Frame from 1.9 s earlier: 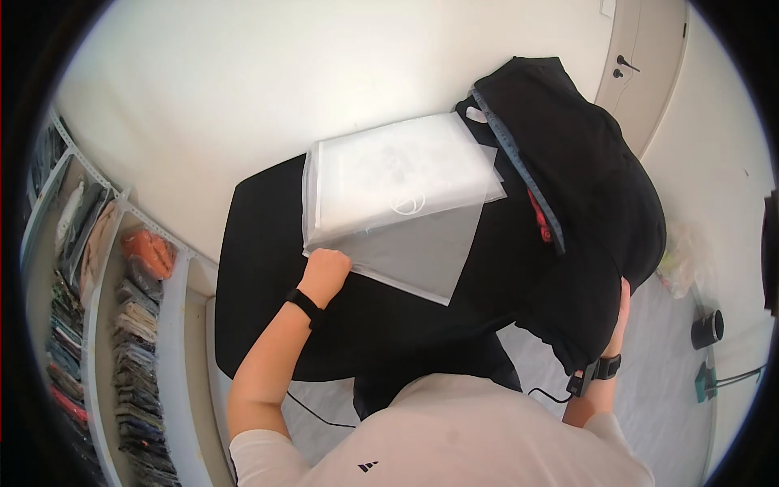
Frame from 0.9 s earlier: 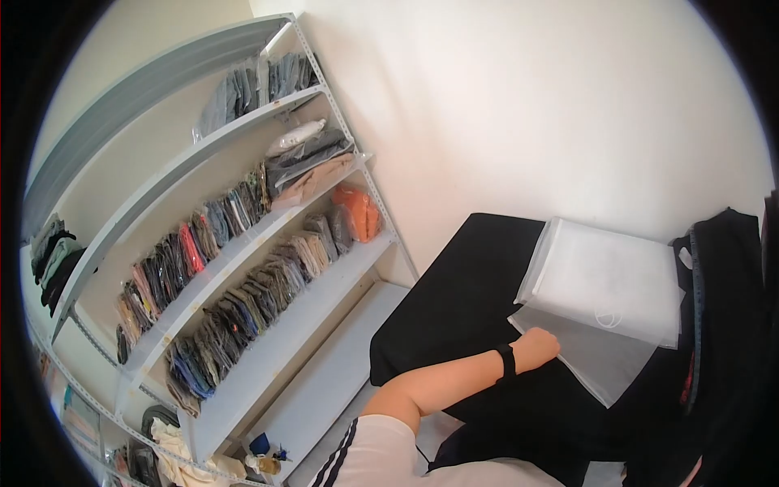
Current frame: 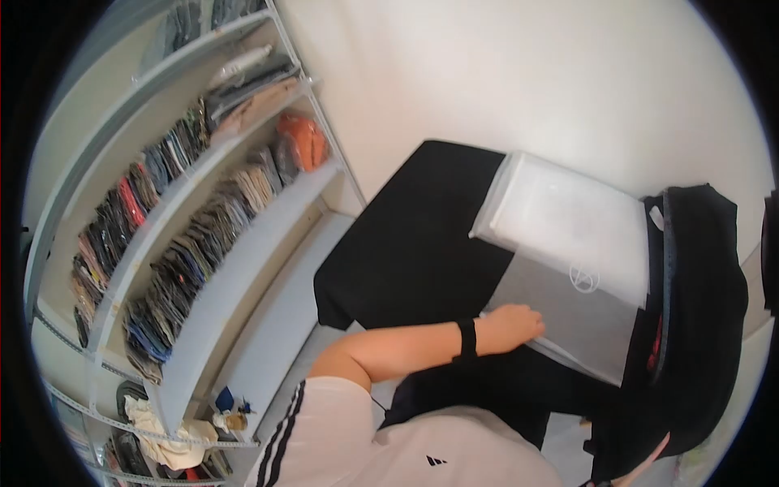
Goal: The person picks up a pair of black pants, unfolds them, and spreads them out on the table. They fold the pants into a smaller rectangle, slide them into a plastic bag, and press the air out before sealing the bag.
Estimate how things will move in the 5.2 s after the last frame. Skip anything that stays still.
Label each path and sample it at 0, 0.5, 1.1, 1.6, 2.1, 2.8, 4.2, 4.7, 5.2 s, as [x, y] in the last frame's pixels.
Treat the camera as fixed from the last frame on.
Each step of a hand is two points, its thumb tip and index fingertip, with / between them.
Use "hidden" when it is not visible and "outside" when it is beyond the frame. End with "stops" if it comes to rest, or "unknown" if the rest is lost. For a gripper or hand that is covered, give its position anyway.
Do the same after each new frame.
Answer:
black pants: [627, 436] [607, 430] [580, 381] [607, 310] [596, 298] [579, 297] [568, 298] [565, 286] [570, 297]
translucent LARTI zip bag: [575, 304] [584, 304] [599, 301] [619, 294] [611, 301] [589, 306] [571, 308] [571, 297] [569, 306]
left hand: [525, 333]/[526, 335] [542, 318]/[566, 316] [563, 314]/[610, 303] [582, 369]/[626, 373] [577, 367]/[624, 366] [558, 360]/[596, 357] [507, 373]/[523, 371] [500, 371]/[519, 367] [485, 361]/[495, 350]
right hand: [653, 429]/[662, 416] [657, 413]/[653, 401] [589, 388]/[589, 364] [611, 319]/[609, 305] [602, 274]/[612, 265] [608, 289]/[619, 277] [572, 299]/[568, 302] [580, 287]/[574, 288] [563, 393]/[557, 380]

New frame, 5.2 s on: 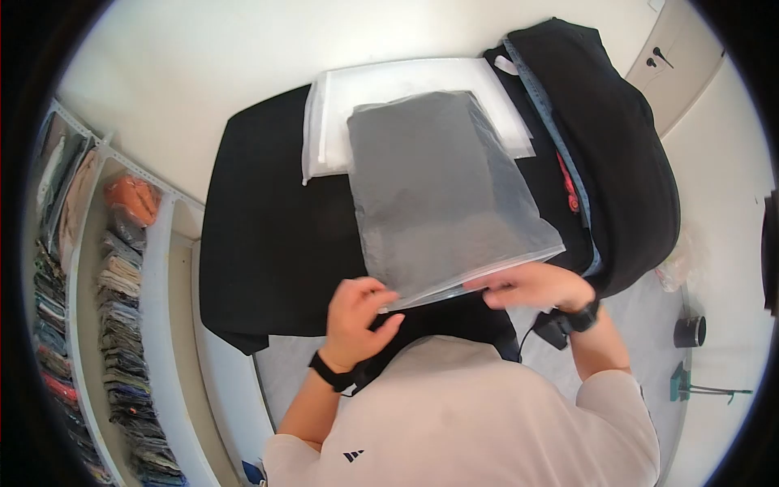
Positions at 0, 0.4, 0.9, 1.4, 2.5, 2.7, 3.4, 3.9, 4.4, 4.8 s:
black pants: [438, 189] [442, 196] [433, 209] [436, 208] [441, 198] [445, 208] [441, 226] [441, 213] [435, 208] [431, 204]
translucent LARTI zip bag: [443, 198] [445, 205] [436, 217] [440, 216] [447, 211] [452, 224] [446, 243] [440, 216] [437, 211] [431, 206]
left hand: [389, 307]/[390, 292] [374, 279]/[360, 251] [353, 306]/[361, 316] [367, 313]/[369, 323] [361, 267]/[384, 232] [360, 270]/[377, 247] [368, 309]/[380, 304] [345, 246]/[364, 279] [417, 261]/[412, 219] [431, 263]/[427, 215]
right hand: [494, 292]/[480, 279] [539, 234]/[541, 213] [518, 265]/[518, 250] [389, 331]/[377, 322] [530, 227]/[513, 199] [536, 237]/[518, 218] [540, 273]/[529, 272] [545, 231]/[551, 224] [451, 256]/[443, 224] [466, 249]/[453, 221]

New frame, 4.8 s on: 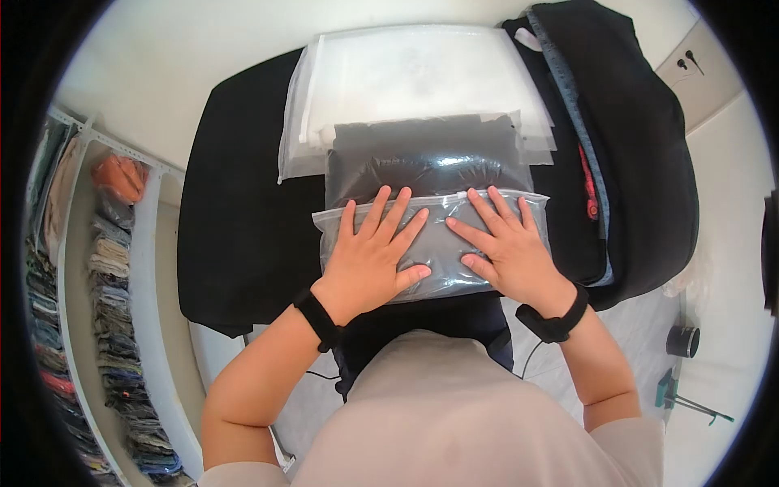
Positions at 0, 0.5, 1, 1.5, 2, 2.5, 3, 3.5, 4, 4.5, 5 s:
left hand: [423, 272]/[422, 214] [421, 267]/[421, 215] [394, 273]/[410, 216] [394, 235]/[414, 175] unknown
right hand: [466, 259]/[454, 224] [465, 254]/[453, 223] [498, 243]/[474, 206] [493, 227]/[464, 193] [487, 223]/[459, 192] [447, 280]/[440, 234] [455, 259]/[464, 217] [467, 255]/[474, 213] [468, 188]/[475, 180] [530, 229]/[533, 197] [527, 275]/[532, 234]

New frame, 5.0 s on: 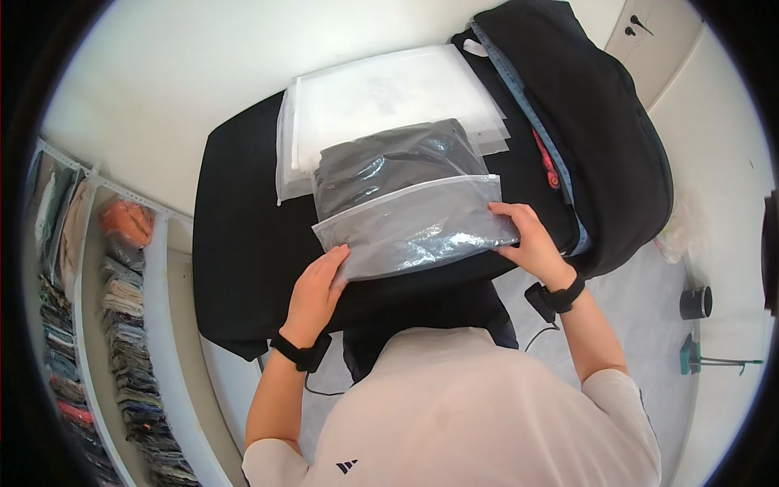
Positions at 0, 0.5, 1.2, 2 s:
black pants: [404, 195] [397, 150] [405, 171] [406, 221]
translucent LARTI zip bag: [408, 198] [397, 143] [402, 165] [406, 219]
left hand: [349, 281]/[346, 250] [256, 121]/[271, 133] [315, 169]/[318, 151] [318, 208]/[322, 214]
right hand: [498, 245]/[493, 207] [517, 66]/[497, 60] [485, 124]/[475, 112] [469, 191]/[465, 190]

